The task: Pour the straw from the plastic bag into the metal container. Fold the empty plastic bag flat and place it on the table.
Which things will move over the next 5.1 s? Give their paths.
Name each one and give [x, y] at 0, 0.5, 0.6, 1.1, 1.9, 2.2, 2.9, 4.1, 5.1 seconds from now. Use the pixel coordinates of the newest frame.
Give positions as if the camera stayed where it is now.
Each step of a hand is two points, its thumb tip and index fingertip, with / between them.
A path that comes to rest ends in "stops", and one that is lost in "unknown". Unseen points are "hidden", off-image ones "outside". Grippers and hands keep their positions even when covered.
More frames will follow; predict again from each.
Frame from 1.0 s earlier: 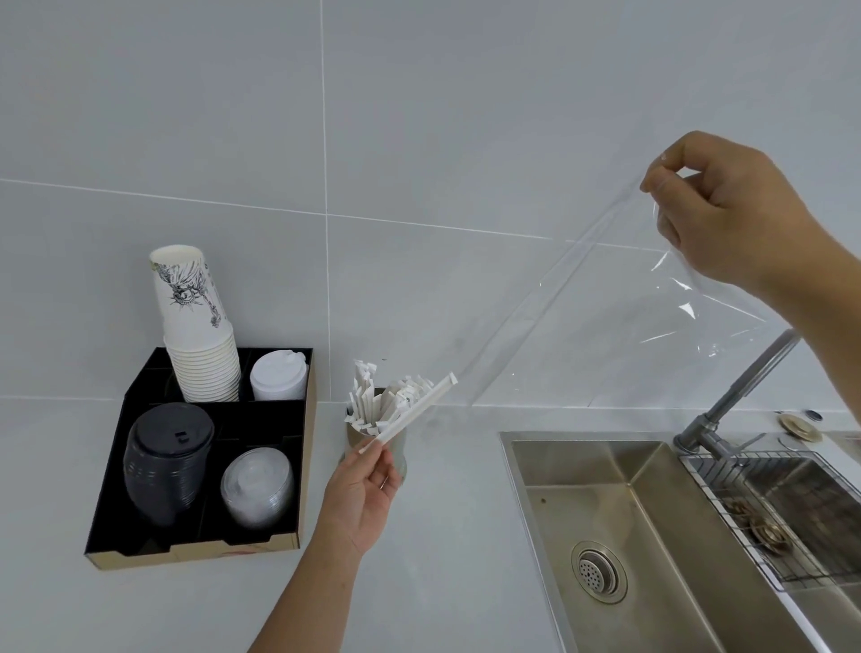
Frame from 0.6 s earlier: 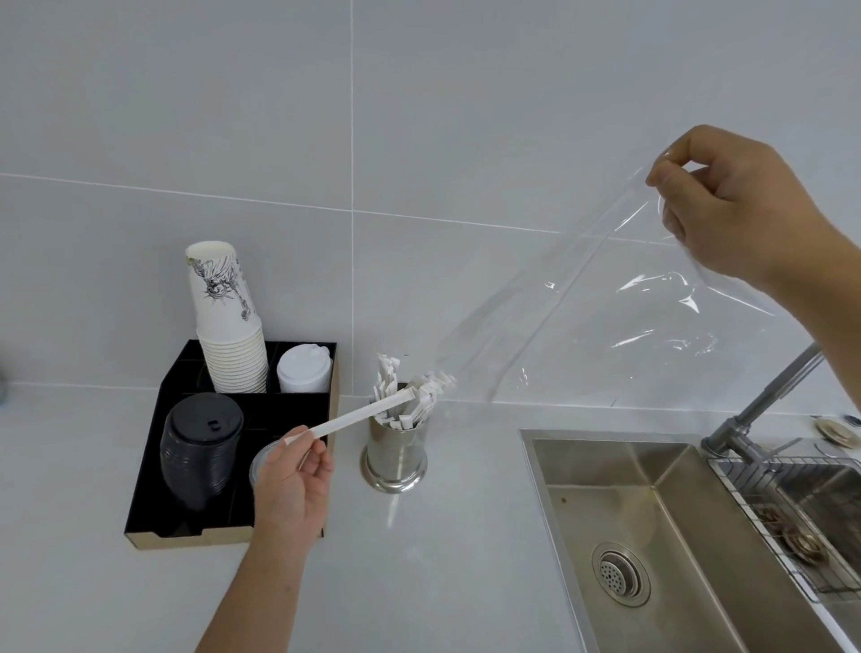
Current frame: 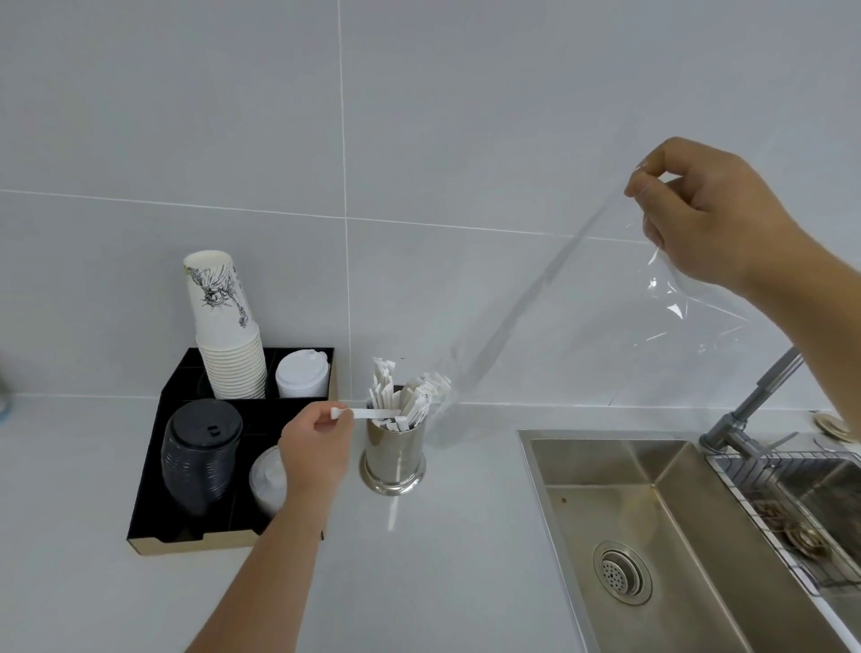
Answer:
clear plastic bag: [605, 310] [608, 343] [617, 348] [669, 399] [504, 608] outside outside outside outside
left hand: [344, 415]/[349, 410] [382, 446]/[382, 431] [396, 465]/[400, 474] [490, 498]/[479, 489] outside/[355, 648] outside outside [292, 647]/[312, 597] outside
right hand: [639, 176]/[632, 195] [641, 206]/[635, 223] [650, 211]/[643, 229] [726, 277]/[712, 293] [623, 567]/[627, 585] [584, 635]/[586, 650] outside outside outside

